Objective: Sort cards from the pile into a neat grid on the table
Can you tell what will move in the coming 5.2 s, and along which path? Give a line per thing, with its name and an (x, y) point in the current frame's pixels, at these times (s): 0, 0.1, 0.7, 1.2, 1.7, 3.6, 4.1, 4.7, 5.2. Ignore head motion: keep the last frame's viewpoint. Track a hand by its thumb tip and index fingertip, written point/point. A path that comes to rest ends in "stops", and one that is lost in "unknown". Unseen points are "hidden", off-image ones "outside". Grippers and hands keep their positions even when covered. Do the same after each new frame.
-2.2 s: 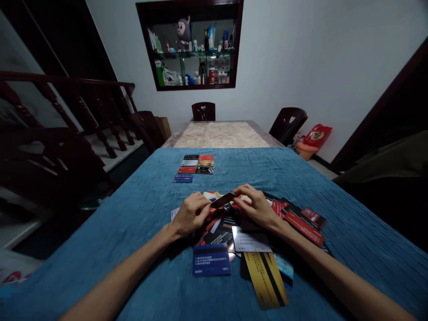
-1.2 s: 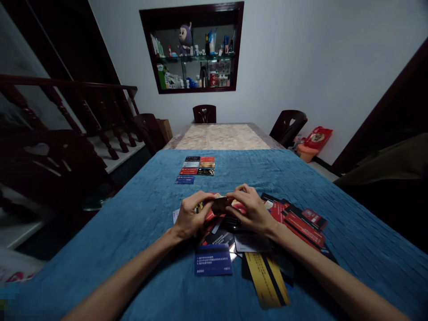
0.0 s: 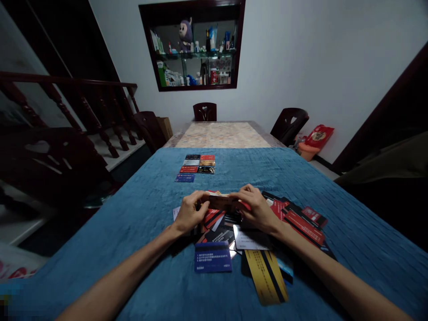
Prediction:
gold-brown card: (220, 202) (220, 203) (220, 202) (218, 201) (218, 199) (208, 161) stops
left hand: (207, 202)/(213, 199) (207, 202)/(213, 197) (205, 203)/(214, 196) (203, 199)/(211, 194) (204, 197)/(211, 192) (200, 164)/(204, 161) (201, 165)/(203, 164) (200, 165)/(204, 165) (202, 170)/(205, 169)
right hand: (235, 203)/(225, 198) (235, 203)/(226, 198) (232, 205)/(223, 196) (231, 205)/(225, 191) (231, 201)/(225, 189) (215, 165)/(213, 162) (214, 166)/(213, 165) (214, 165)/(212, 164) (220, 169)/(215, 164)

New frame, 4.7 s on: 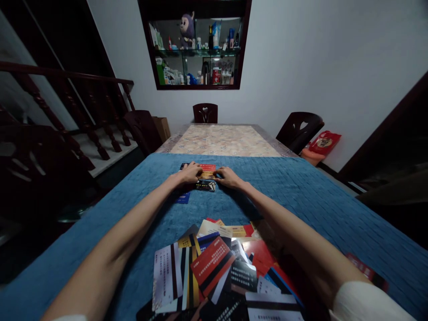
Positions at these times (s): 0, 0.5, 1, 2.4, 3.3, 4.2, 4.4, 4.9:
red card with dark stripe: (213, 265) (213, 265) (213, 265) (211, 250) (211, 229) stops
left hand: (197, 178)/(202, 177) (199, 189)/(203, 185) (206, 247)/(208, 238) (203, 273)/(203, 276) (191, 245)/(202, 240) (189, 237)/(199, 234) (188, 236)/(199, 234) (191, 236)/(200, 225)
right hand: (214, 179)/(213, 176) (222, 184)/(216, 178) (228, 223)/(220, 216) (223, 256)/(216, 251) (230, 239)/(218, 232) (227, 242)/(215, 230) (227, 241)/(216, 229) (225, 240)/(215, 224)

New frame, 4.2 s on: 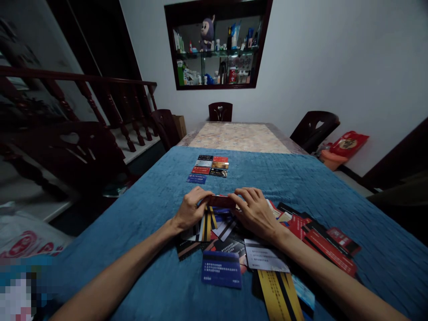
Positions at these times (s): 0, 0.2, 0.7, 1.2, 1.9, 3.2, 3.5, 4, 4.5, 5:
red card with dark stripe: (221, 201) (221, 201) (221, 200) (216, 189) (205, 171) (200, 170) stops
left hand: (208, 198)/(215, 197) (207, 198)/(215, 197) (209, 199)/(216, 192) (205, 195)/(211, 179) (197, 176)/(203, 166) (194, 173)/(198, 169) stops
right hand: (234, 206)/(226, 196) (234, 205)/(227, 196) (234, 203)/(227, 192) (225, 196)/(223, 183) (213, 179)/(211, 167) (207, 174)/(207, 173) stops

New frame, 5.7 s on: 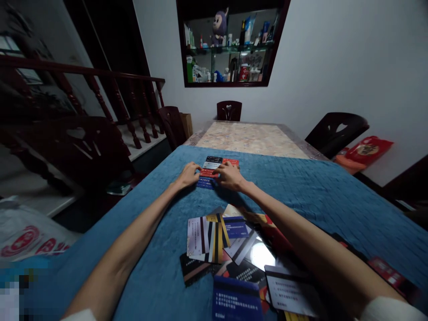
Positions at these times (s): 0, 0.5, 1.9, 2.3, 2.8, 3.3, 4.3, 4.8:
pale lavender card: (198, 236) (198, 236) (204, 227) (205, 226) (206, 226) (202, 220) (202, 208) (203, 207)
left hand: (199, 173)/(202, 171) (193, 190)/(196, 192) (202, 239)/(206, 227) (203, 239)/(205, 228) (199, 237)/(202, 233) (196, 221)/(198, 226) (189, 207)/(197, 204) (193, 215)/(200, 201)
right hand: (217, 180)/(212, 175) (205, 223)/(193, 219) (219, 229)/(212, 219) (219, 231)/(212, 226) (218, 230)/(213, 224) (216, 216)/(215, 218) (218, 208)/(208, 197) (219, 204)/(208, 195)

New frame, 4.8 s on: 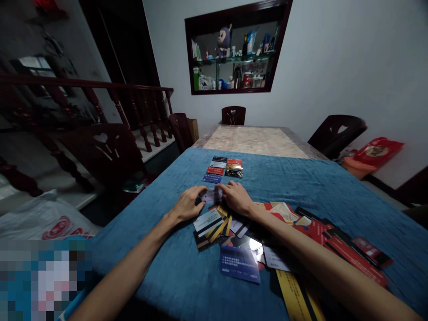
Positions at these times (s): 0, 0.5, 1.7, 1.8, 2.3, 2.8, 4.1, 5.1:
pale lavender card: (211, 197) (210, 196) (213, 181) (213, 179) (215, 167) (216, 162) stops
left hand: (203, 203)/(208, 191) (203, 203)/(208, 191) (204, 190)/(211, 177) (205, 187)/(211, 174) (208, 174)/(214, 164) (210, 168)/(213, 161) (213, 166)/(216, 163) (212, 165)/(215, 164)
right hand: (225, 195)/(215, 187) (223, 195)/(214, 187) (224, 189)/(217, 176) (223, 186)/(218, 174) (224, 175)/(220, 165) (225, 168)/(222, 163) stops

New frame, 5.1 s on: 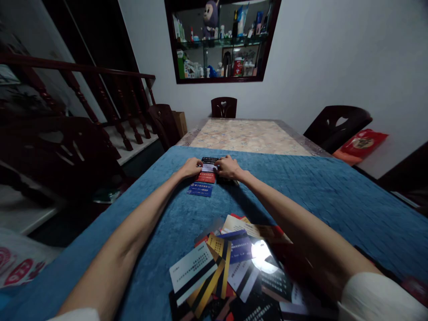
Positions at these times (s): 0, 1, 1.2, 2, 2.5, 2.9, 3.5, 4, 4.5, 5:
white card with black stripe: outside outside outside outside outside (340, 317) outside stops
gold card with black stripe: outside outside outside outside outside outside (310, 305) (299, 288) (295, 284) (289, 282)
gold card with black stripe: hidden hidden hidden hidden outside outside outside (313, 313) (315, 291) (289, 268)
left hand: (200, 169)/(204, 168) (241, 200)/(246, 200) (269, 242)/(277, 239) outside (299, 314)/(304, 293) outside outside/(303, 283) (282, 297)/(281, 267) (280, 299)/(282, 277) (255, 286)/(266, 284)
right hand: (217, 170)/(214, 167) (278, 204)/(270, 201) (295, 235)/(285, 231) (332, 310)/(312, 290) outside/(295, 274) (321, 311)/(294, 258) outside/(295, 273) (321, 316)/(292, 253) (314, 269)/(299, 241) (298, 275)/(274, 252)

